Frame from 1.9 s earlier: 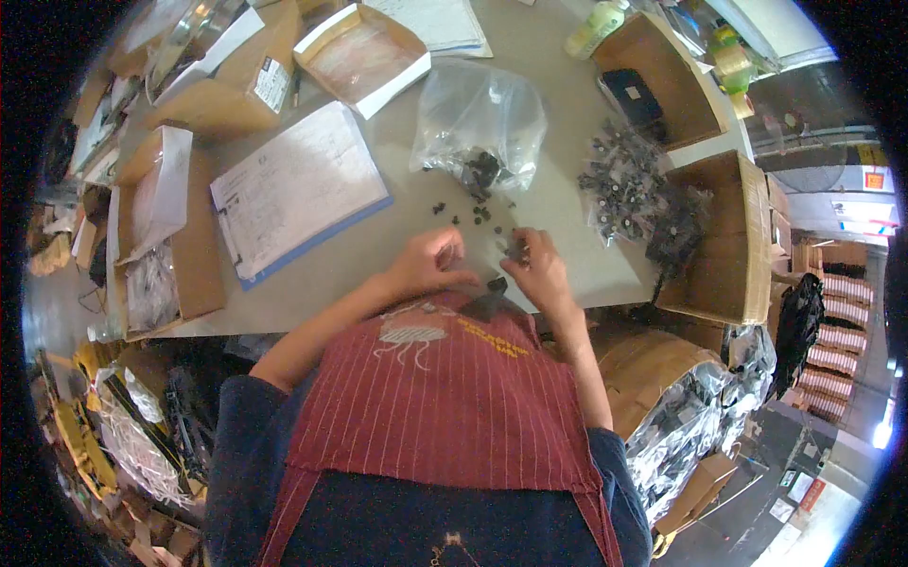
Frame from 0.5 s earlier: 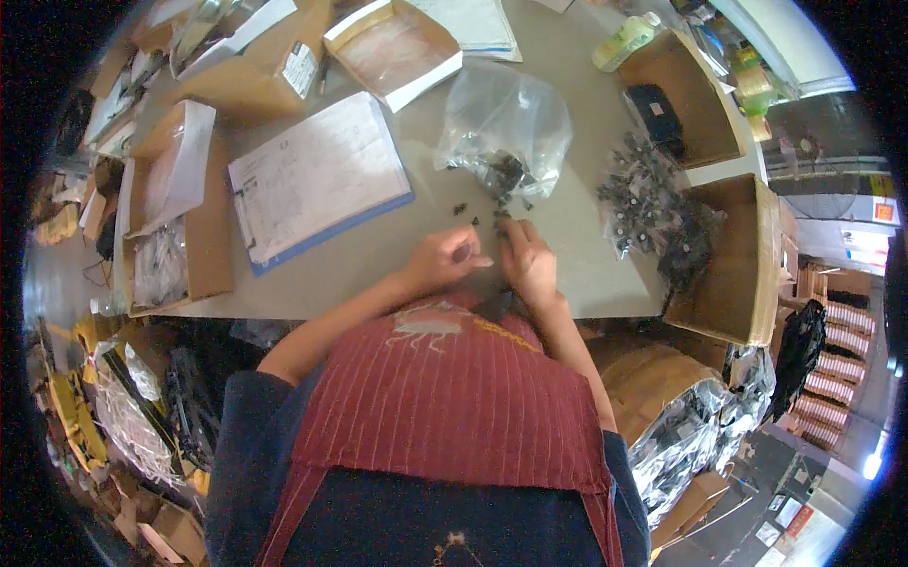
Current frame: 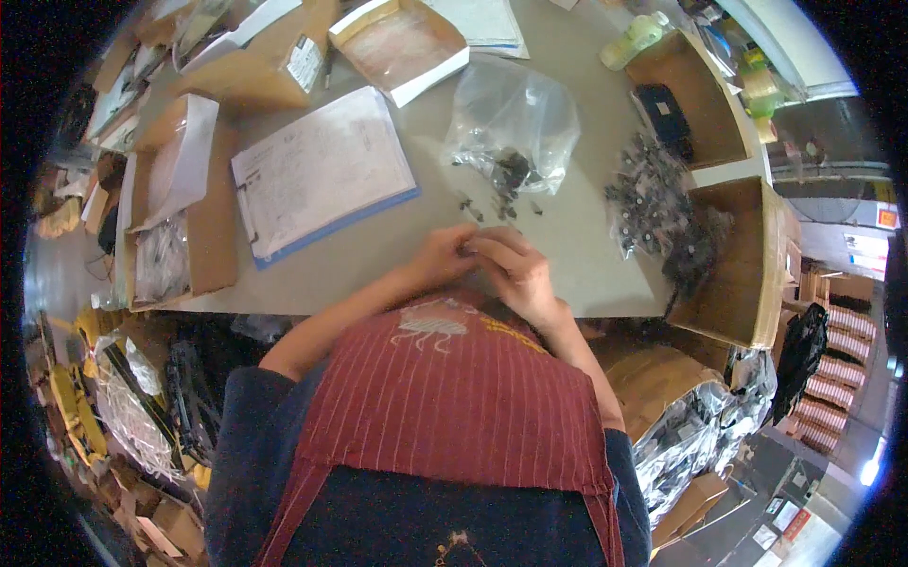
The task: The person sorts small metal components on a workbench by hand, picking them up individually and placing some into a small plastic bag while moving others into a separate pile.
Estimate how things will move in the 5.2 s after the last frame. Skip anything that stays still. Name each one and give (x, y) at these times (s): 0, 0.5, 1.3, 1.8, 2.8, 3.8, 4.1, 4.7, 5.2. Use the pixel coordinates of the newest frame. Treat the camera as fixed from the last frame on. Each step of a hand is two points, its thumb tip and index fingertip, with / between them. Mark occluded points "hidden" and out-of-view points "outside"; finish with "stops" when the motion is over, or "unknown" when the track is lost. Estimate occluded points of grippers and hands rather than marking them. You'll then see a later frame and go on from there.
small clear plastic bag: (465, 249) (464, 248) (467, 248) (468, 251) (466, 234) (465, 245) (475, 245) (487, 234) (492, 243)
left hand: (487, 259)/(473, 247) (491, 262)/(473, 251) (494, 262)/(475, 252) (485, 260)/(484, 247) (463, 230)/(464, 226) (456, 222)/(467, 230) (463, 228)/(476, 230) (471, 234)/(472, 208) (474, 237)/(475, 218)
right hand: (485, 261)/(477, 244) (535, 232)/(533, 223) (519, 220)/(522, 206) (492, 258)/(488, 238) (488, 238)/(494, 230) (503, 255)/(495, 244) (501, 266)/(499, 248) (509, 241)/(514, 209) (506, 245)/(503, 224)

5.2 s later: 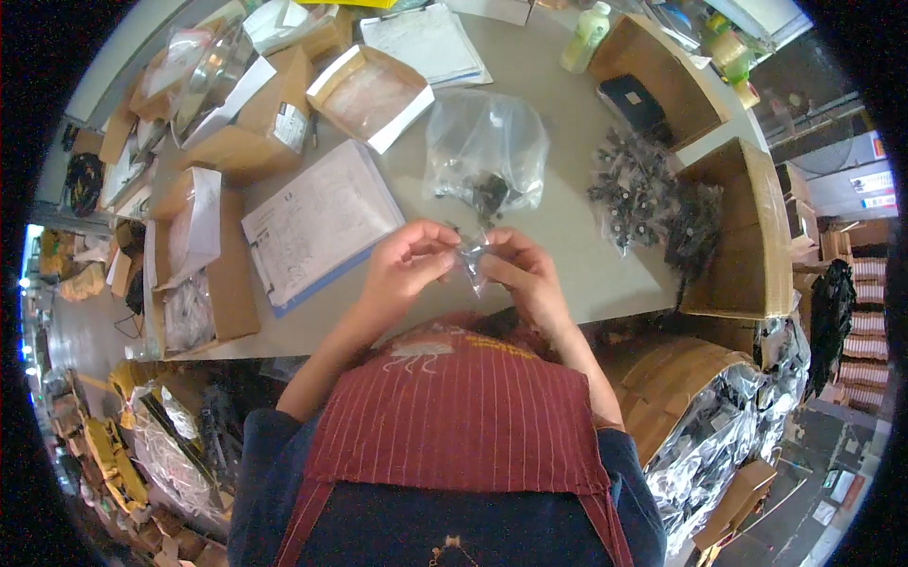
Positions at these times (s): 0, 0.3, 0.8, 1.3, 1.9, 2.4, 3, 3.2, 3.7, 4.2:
small clear plastic bag: (472, 262) (478, 266) (481, 262) (484, 266) (479, 277) (621, 201) hidden hidden hidden hidden
small clear plastic bag: hidden hidden hidden hidden hidden hidden (370, 105) (421, 144) (405, 180) (357, 212)
left hand: (453, 259)/(453, 242) (451, 270)/(457, 246) (456, 278)/(459, 249) (463, 272)/(467, 260) (460, 271)/(463, 259) (397, 151)/(395, 140) (367, 99)/(366, 97) (407, 129)/(407, 122) (392, 179)/(391, 180) (350, 215)/(355, 211)
right hand: (486, 261)/(481, 243) (496, 261)/(487, 246) (482, 283)/(487, 235) (481, 287)/(490, 235) (488, 276)/(488, 253) (620, 220)/(624, 210) (558, 237)/(560, 216) (498, 209)/(505, 178) (433, 177)/(431, 178) (392, 126)/(395, 111)

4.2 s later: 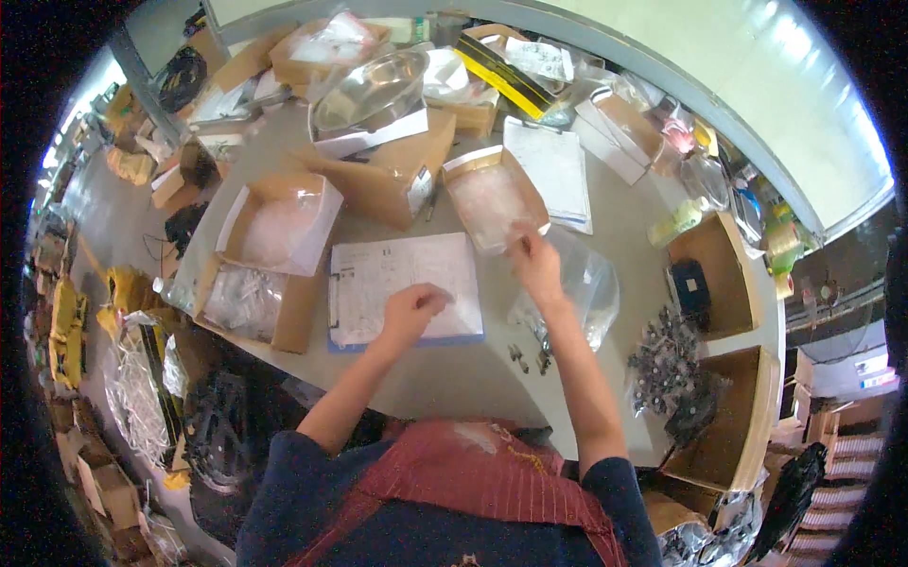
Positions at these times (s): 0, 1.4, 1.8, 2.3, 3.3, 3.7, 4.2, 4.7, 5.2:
small clear plastic bag: (447, 302) (508, 363) (503, 379) (501, 381) (503, 392) (503, 394) (519, 397) (525, 396) (529, 398)
left hand: (441, 302)/(445, 299) (488, 355)/(489, 352) (504, 388)/(492, 378) (509, 392)/(499, 382) (515, 399)/(504, 392) (516, 400)/(505, 392) (524, 404)/(522, 396) (532, 413)/(522, 403) (536, 416)/(533, 400)
right hand: (509, 244)/(514, 229) (525, 398)/(527, 388) (525, 388)/(516, 371) (554, 349)/(550, 329) (582, 430)/(593, 403) (566, 443)/(582, 421) (548, 412)/(550, 403) (584, 398)/(590, 385) (549, 409)/(551, 397)

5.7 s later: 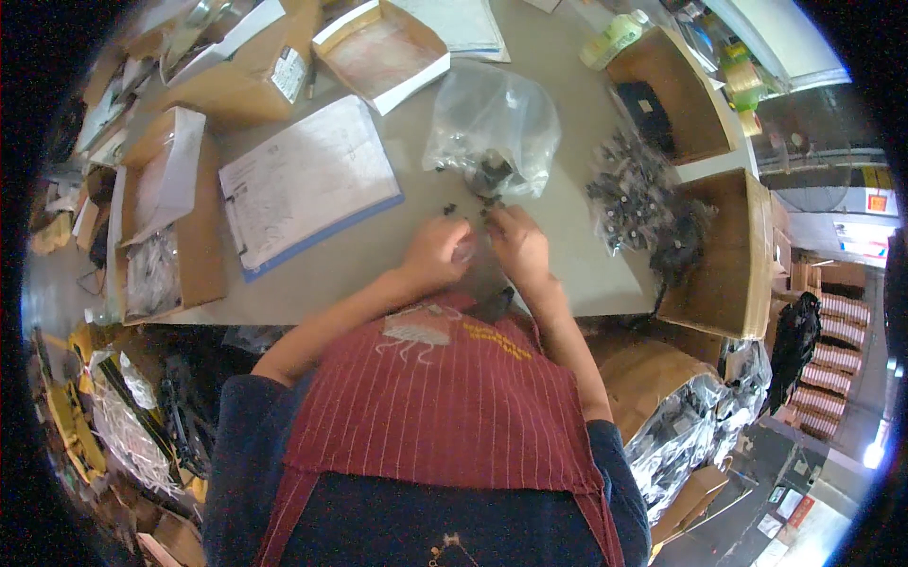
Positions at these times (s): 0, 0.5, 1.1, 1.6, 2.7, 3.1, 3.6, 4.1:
small clear plastic bag: (463, 251) (457, 250) (427, 242) (432, 243) (431, 249) (461, 241) (473, 237) (468, 235)
left hand: (472, 258)/(464, 246) (475, 261)/(462, 250) (448, 246)/(427, 247) (444, 253)/(439, 241) (430, 241)/(427, 234) (442, 235)/(444, 229) (449, 242)/(449, 230) (458, 241)/(453, 234)
right hand: (493, 227)/(494, 215) (476, 255)/(473, 241) (468, 223)/(464, 209) (450, 249)/(437, 238) (449, 251)/(451, 252) (492, 225)/(477, 234) (464, 249)/(477, 221) (486, 230)/(484, 213)

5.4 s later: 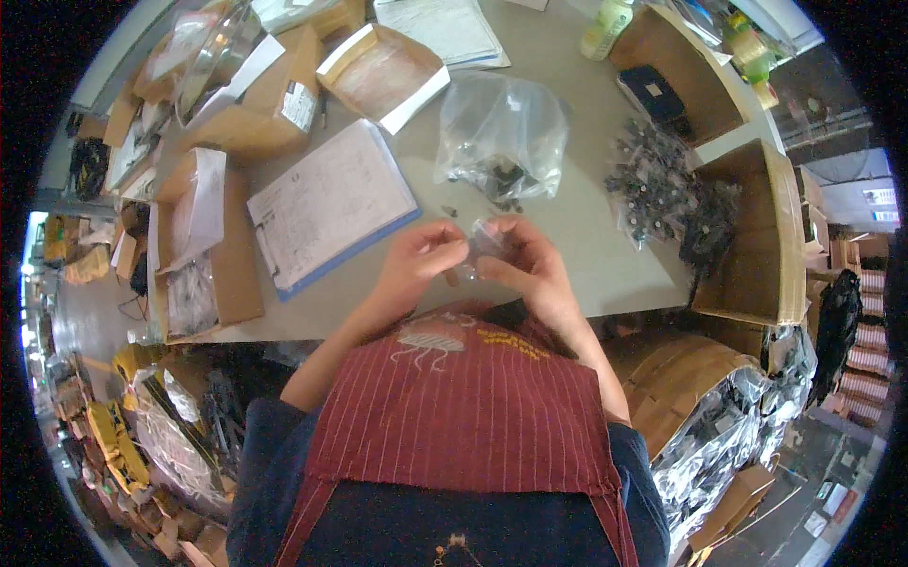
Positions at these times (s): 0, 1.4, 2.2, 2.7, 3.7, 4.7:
small clear plastic bag: (484, 245) (504, 242) hidden hidden hidden hidden
small clear plastic bag: hidden hidden (392, 77) (367, 76) (435, 159) (465, 244)
left hand: (462, 250)/(466, 254) (467, 241)/(477, 247) (392, 86)/(387, 89) (359, 82)/(363, 68) (437, 151)/(427, 152) (474, 250)/(465, 236)
right hand: (486, 263)/(486, 232) (524, 244)/(518, 225) (583, 258)/(582, 241) (541, 242)/(544, 216) (517, 247)/(523, 221) (499, 286)/(469, 257)

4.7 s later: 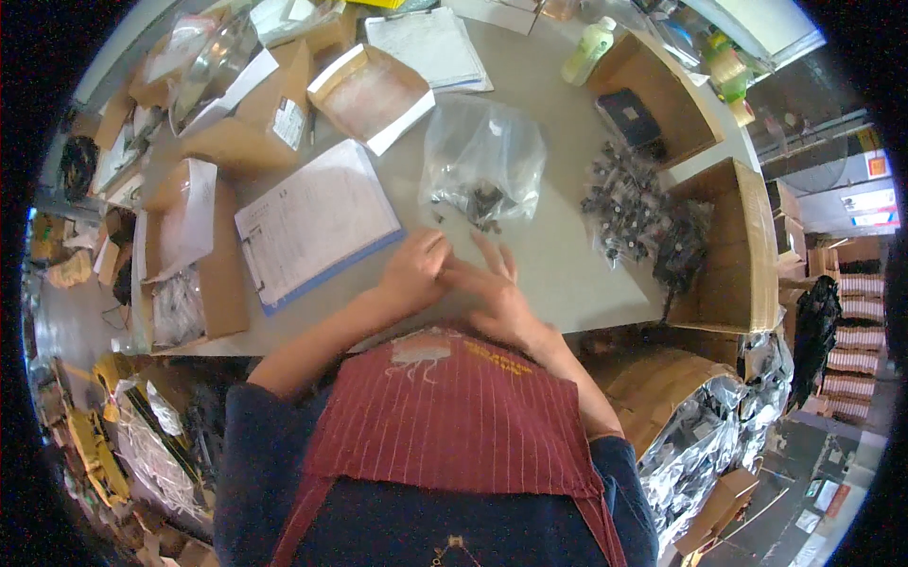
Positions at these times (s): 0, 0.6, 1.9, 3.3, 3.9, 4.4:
small clear plastic bag: (445, 264) (435, 266) (439, 274) (442, 279) (461, 286) (456, 285)
left hand: (455, 270)/(445, 256) (455, 272)/(439, 268) (455, 274)/(444, 271) (463, 282)/(453, 275) (475, 298)/(471, 282) (473, 300)/(468, 283)
right hand: (478, 304)/(449, 276) (491, 224)/(481, 196) (509, 256)/(499, 239) (550, 279)/(554, 269) (473, 298)/(472, 283) (517, 254)/(520, 240)

